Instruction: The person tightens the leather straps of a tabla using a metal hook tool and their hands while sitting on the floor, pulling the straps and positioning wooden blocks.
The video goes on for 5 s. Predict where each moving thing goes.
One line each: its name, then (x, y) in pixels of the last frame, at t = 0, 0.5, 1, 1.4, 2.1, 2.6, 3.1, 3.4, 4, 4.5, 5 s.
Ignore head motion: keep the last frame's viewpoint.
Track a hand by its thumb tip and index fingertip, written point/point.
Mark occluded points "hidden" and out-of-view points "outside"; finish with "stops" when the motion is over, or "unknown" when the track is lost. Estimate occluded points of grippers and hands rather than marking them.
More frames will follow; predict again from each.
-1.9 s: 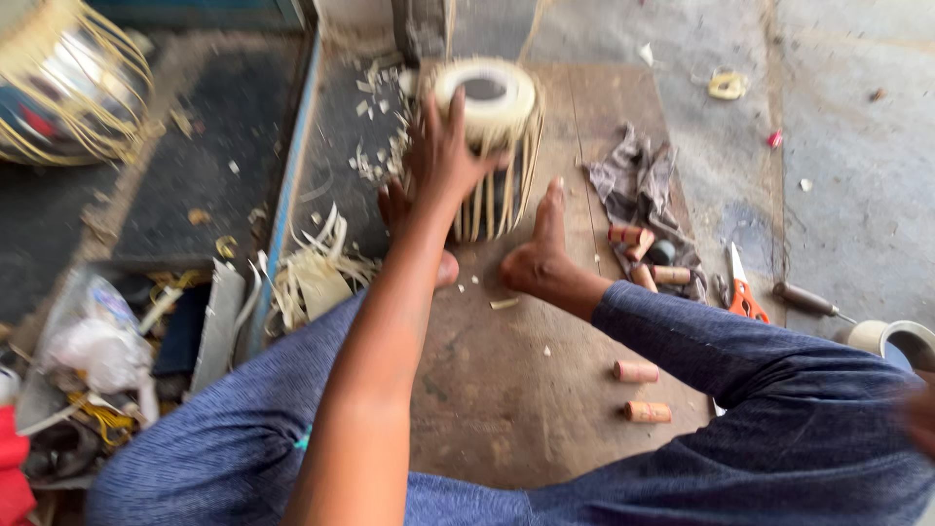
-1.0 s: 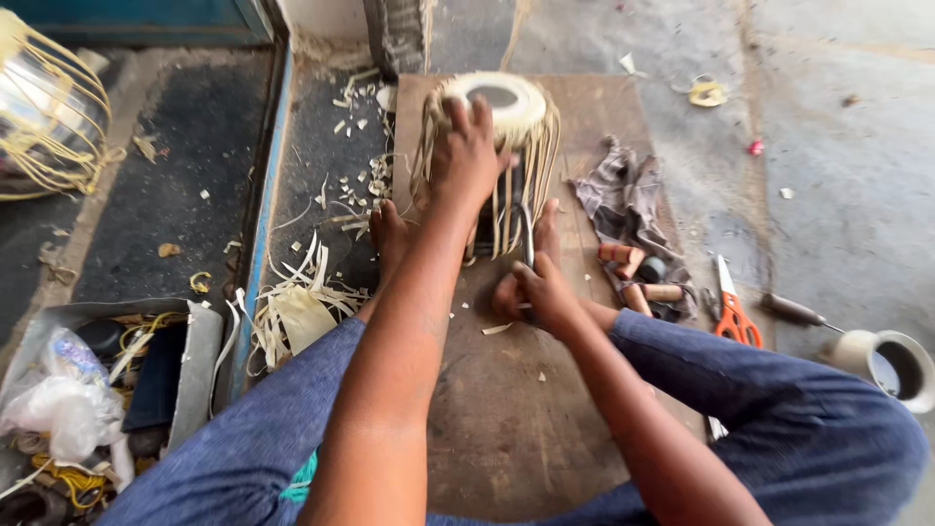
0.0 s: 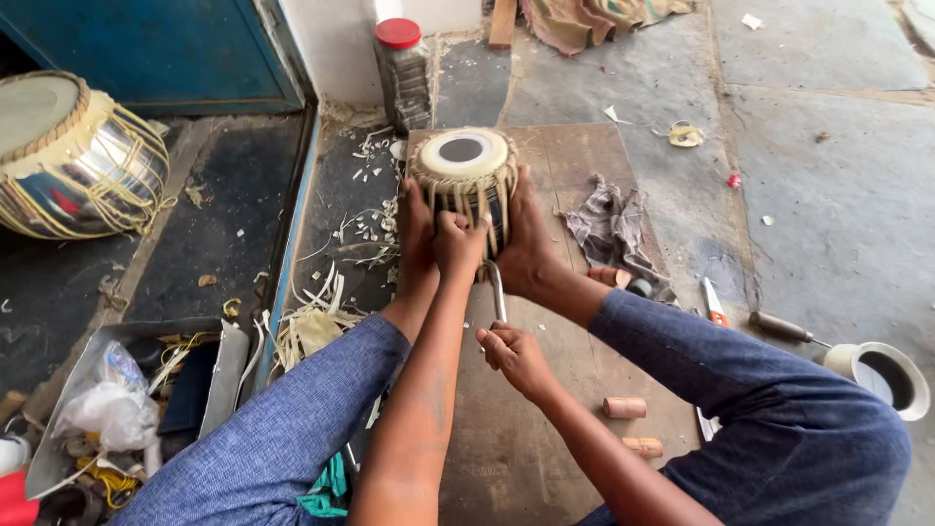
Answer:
small black tabla with leather straps: (465, 193) (467, 188) (471, 185) (476, 206) (482, 210) (475, 187) (469, 193) (482, 193) (492, 212) (482, 191) (481, 190)
metal hook tool: (498, 298) (507, 239) (512, 291) (516, 312) (514, 267) (511, 297) (523, 307) (529, 300) (532, 317) (520, 301) (525, 268)
left hand: (489, 215)/(464, 223) (474, 214)/(481, 228) (474, 211)/(482, 219) (479, 224)/(479, 234) (496, 254)/(491, 271) (481, 213)/(490, 227) (478, 214)/(485, 226) (485, 216)/(489, 227) (499, 216)/(500, 223) (495, 223)/(491, 236) (487, 233)/(480, 243)
right hand: (482, 328)/(495, 356) (474, 295)/(486, 301) (513, 310)/(521, 341) (515, 316)/(523, 348) (479, 317)/(486, 321) (489, 337)/(504, 354) (502, 332)/(513, 347) (514, 334)/(522, 360) (522, 322)/(531, 354) (500, 322)/(513, 347) (498, 311)/(509, 330)

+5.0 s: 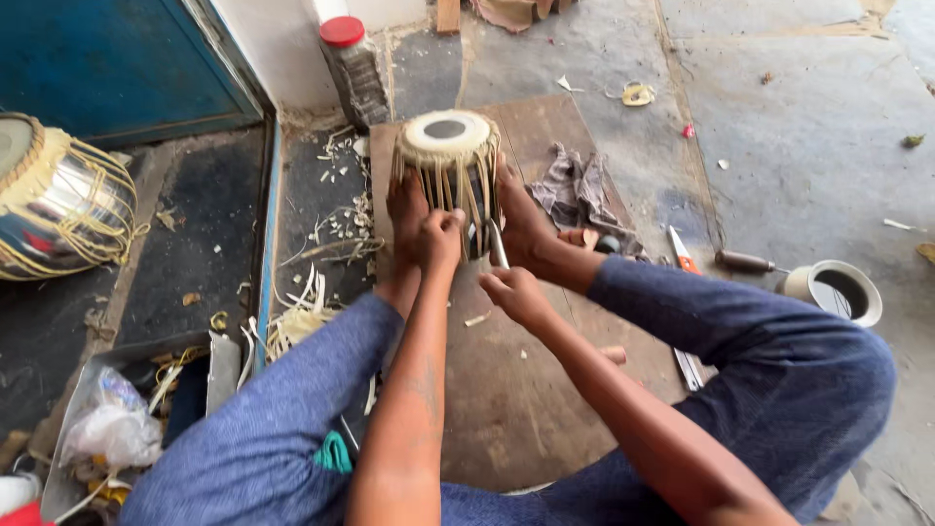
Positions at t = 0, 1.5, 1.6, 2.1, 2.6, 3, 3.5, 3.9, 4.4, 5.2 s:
metal hook tool: (500, 248) (500, 289) (502, 289) (515, 289) (490, 224) (500, 258) (511, 310) (501, 300) (509, 314) (498, 289)
left hand: (459, 220)/(453, 231) (457, 191)/(460, 197) (460, 190)/(461, 200) (468, 201)/(453, 209) (468, 217)/(462, 231) (459, 190)/(450, 205) (444, 208)/(443, 208) (428, 219)/(395, 185) (433, 235)/(404, 190) (430, 234)/(394, 186)
right hand: (478, 293)/(492, 311) (490, 316)/(496, 341) (492, 315)/(501, 340) (501, 319)/(514, 348) (469, 291)/(480, 298) (487, 299)/(502, 321) (496, 351)/(503, 359) (480, 343)/(502, 357) (490, 348)/(511, 355) (485, 333)/(511, 349)

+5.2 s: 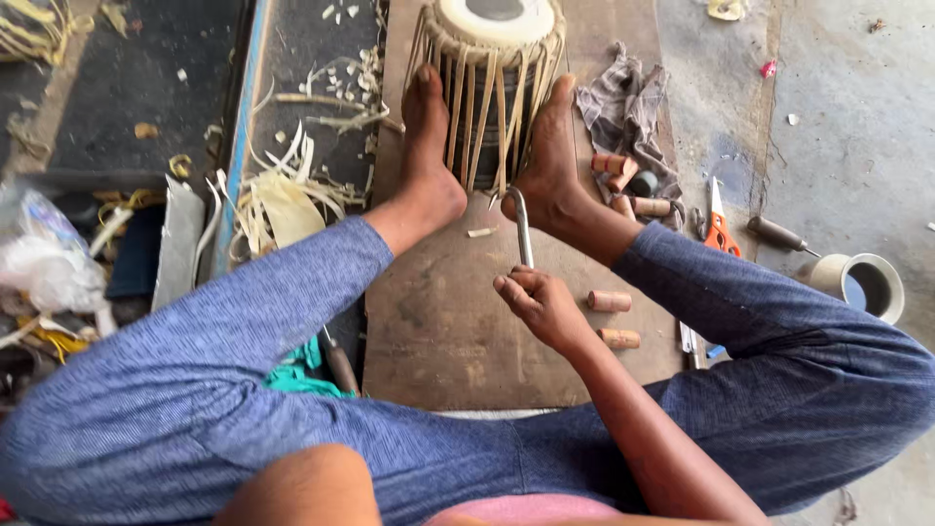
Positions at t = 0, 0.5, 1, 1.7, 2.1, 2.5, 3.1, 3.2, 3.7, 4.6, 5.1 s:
small black tabla with leather straps: (486, 85) (481, 70) (483, 67) (493, 91) (492, 101) (482, 82) (483, 87) (479, 94) (476, 59) (486, 98) (491, 97)
metal hook tool: (523, 234) (511, 228) (519, 161) (525, 248) (536, 261) (523, 244) (514, 155) (505, 196) (520, 219) (539, 254) (534, 245)
left hand: (457, 146)/(427, 72) (499, 87)/(505, 110) (483, 86)/(490, 113) (488, 103)/(497, 120) (491, 99)/(497, 121) (520, 155)/(503, 170) (486, 166)/(475, 184) (481, 167)/(472, 187) (491, 74)/(501, 94) (487, 118)/(500, 125) (490, 102)/(498, 123)
right hand: (498, 281)/(520, 303) (475, 283)/(498, 294) (480, 235)/(497, 242) (509, 287)/(513, 309) (515, 282)/(521, 306) (500, 290)/(500, 308) (475, 228)/(482, 228) (459, 242)/(467, 243) (487, 282)/(508, 293) (524, 287)/(532, 312) (511, 282)/(517, 307)

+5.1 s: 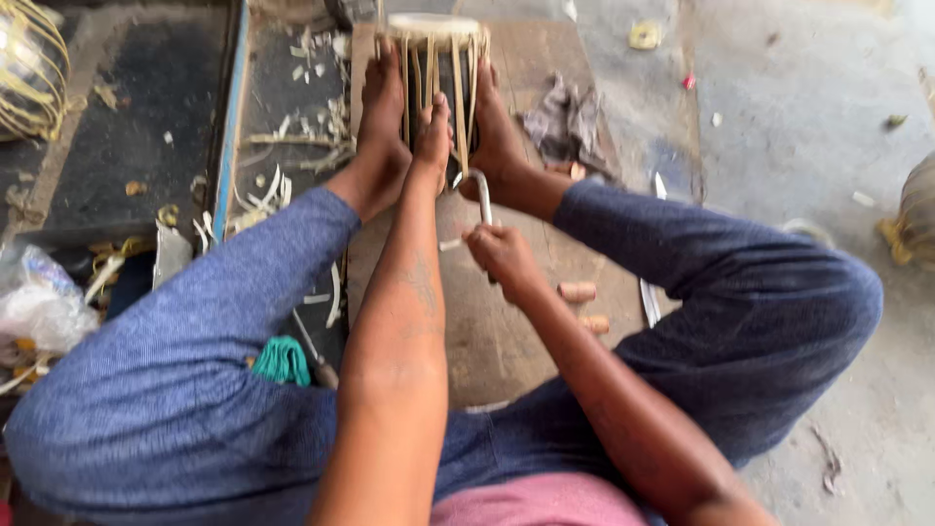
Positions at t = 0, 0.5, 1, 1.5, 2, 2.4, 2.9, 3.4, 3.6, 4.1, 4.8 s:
small black tabla with leather straps: (434, 85) (424, 74) (431, 76) (411, 76) (423, 77) (423, 99) (422, 92) (436, 81) (436, 80) (434, 74) (436, 83)
metal hook tool: (485, 205) (481, 213) (466, 151) (454, 196) (466, 186) (478, 216) (466, 188) (476, 211) (475, 204) (489, 216) (472, 157)
left hand: (439, 99)/(449, 119) (460, 131)/(453, 155) (433, 126)/(428, 146) (420, 81)/(430, 99) (419, 84)/(426, 105) (420, 118)/(430, 125) (421, 108)/(431, 116) (431, 95)/(431, 103) (435, 88)/(427, 98) (425, 89)/(384, 66) (448, 125)/(438, 139)
right hand: (470, 241)/(477, 262) (465, 254)/(470, 272) (434, 197)/(437, 199) (437, 244)/(453, 250) (451, 236)/(462, 244) (473, 238)/(478, 259) (444, 227)/(457, 245) (461, 252)/(468, 271) (462, 235)/(465, 254) (479, 237)/(479, 261) (433, 198)/(443, 203)

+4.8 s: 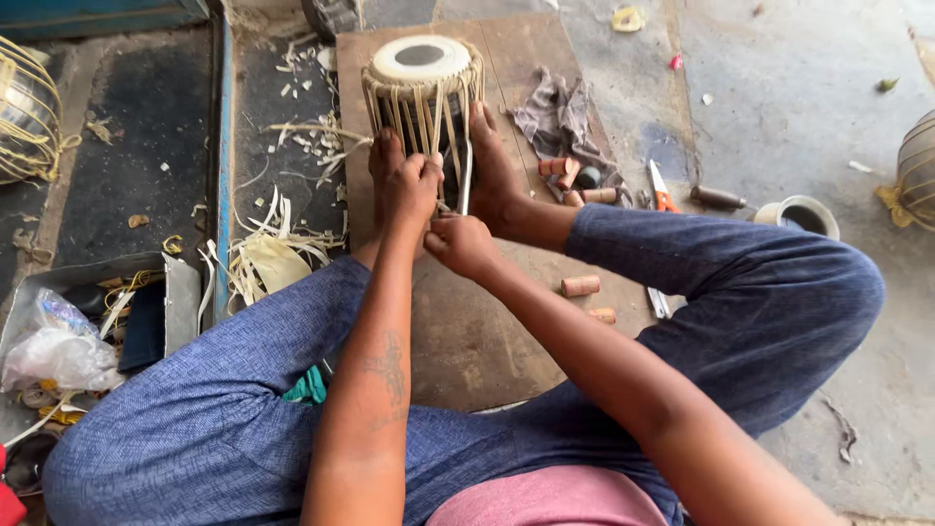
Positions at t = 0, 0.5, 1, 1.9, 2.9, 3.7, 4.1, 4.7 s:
small black tabla with leather straps: (424, 114) (419, 124) (421, 99) (423, 93) (417, 105) (418, 124) (422, 123) (415, 109)
metal hook tool: (466, 181) (467, 206) (468, 194) (486, 232) (483, 235) (490, 245) (479, 251) (459, 190)
left hand: (439, 155)/(431, 168) (414, 152)/(409, 156) (426, 112)/(439, 135) (427, 118)/(436, 140) (448, 144)/(444, 164) (426, 127)/(415, 129) (438, 81)/(383, 37) (414, 111)/(423, 123)
right hand: (431, 225)/(442, 229) (458, 251)/(465, 270) (450, 245)/(467, 252) (478, 282)/(485, 301) (472, 283)/(480, 302) (475, 283)/(486, 297) (465, 301)/(487, 310) (440, 256)/(449, 257)

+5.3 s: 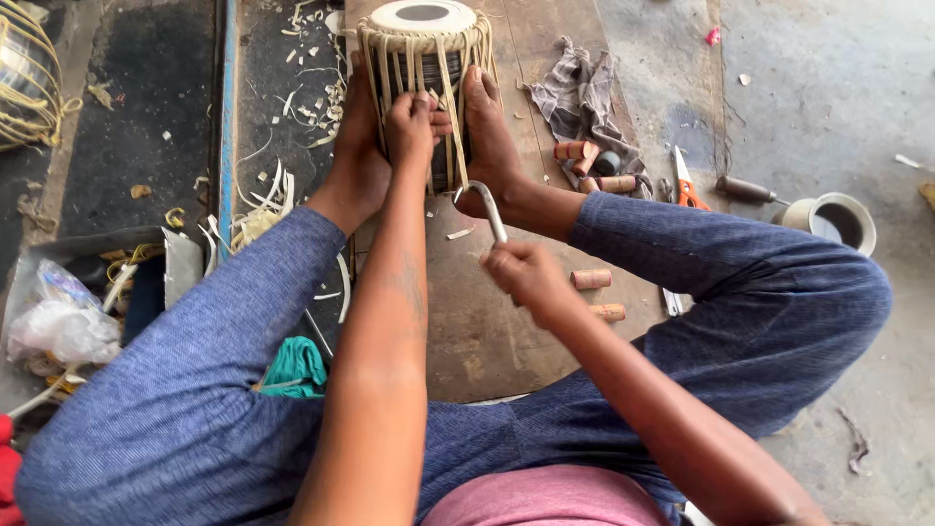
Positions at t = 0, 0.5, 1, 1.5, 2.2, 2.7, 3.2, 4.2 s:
metal hook tool: (494, 216) (492, 215) (497, 223) (472, 194) (490, 197) (489, 169) (476, 213) (491, 241)
left hand: (430, 100)/(440, 111) (440, 99)/(445, 109) (440, 93)/(449, 117) (443, 139)/(442, 158) (433, 118)/(431, 132) (426, 84)/(434, 102) (414, 95)/(424, 116) (427, 100)/(439, 115)
right hand: (485, 270)/(497, 289) (476, 268)/(485, 287) (480, 257)/(488, 283) (451, 247)/(463, 254) (469, 248)/(482, 259) (454, 230)/(469, 233) (465, 253)/(476, 265) (482, 274)/(489, 298)

